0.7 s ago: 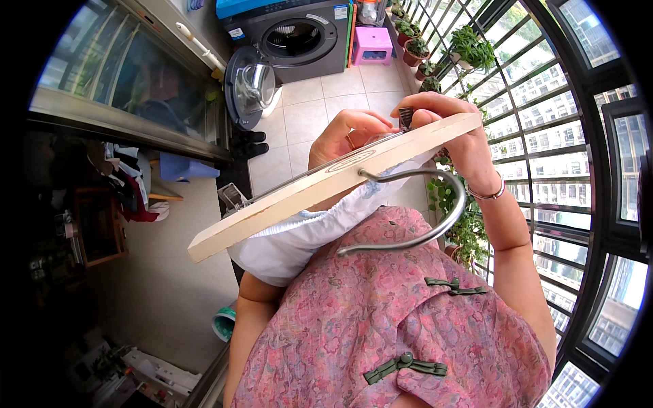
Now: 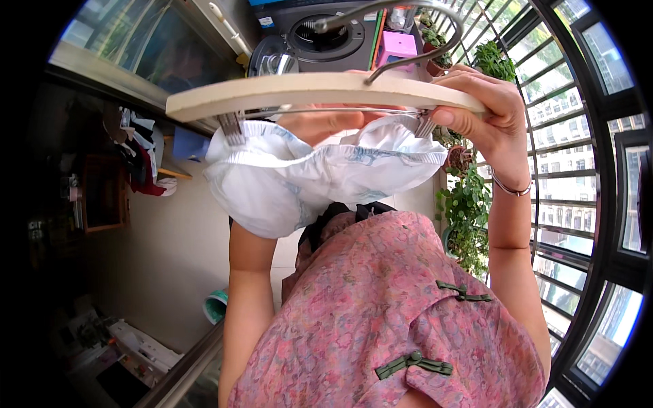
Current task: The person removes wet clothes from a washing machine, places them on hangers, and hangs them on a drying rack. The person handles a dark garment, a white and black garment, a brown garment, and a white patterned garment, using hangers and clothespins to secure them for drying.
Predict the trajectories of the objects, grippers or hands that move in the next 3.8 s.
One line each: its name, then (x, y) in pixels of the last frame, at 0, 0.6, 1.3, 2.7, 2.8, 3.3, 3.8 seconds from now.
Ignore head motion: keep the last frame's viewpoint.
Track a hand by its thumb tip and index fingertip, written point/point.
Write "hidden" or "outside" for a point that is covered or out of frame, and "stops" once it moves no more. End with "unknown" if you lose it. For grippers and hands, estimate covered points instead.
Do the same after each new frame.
wooden clip hanger: (326, 92) (242, 68) (78, 111) (63, 189) (65, 197) (62, 204) (51, 191)
white shorts with blue pattern: (311, 178) (248, 180) (128, 219) (125, 199) (126, 202) (85, 229) (69, 217)
left hand: (352, 107)/(375, 79) (202, 173)/(177, 164) (161, 189)/(159, 184) (150, 234)/(144, 234) (147, 240)/(147, 240) (109, 258)/(115, 252) (77, 241)/(81, 235)
right hand: (426, 120)/(428, 94) (283, 70)/(296, 66) (99, 102)/(111, 82) (64, 186)/(70, 180) (64, 193)/(71, 188) (60, 203)/(66, 201) (50, 193)/(56, 193)

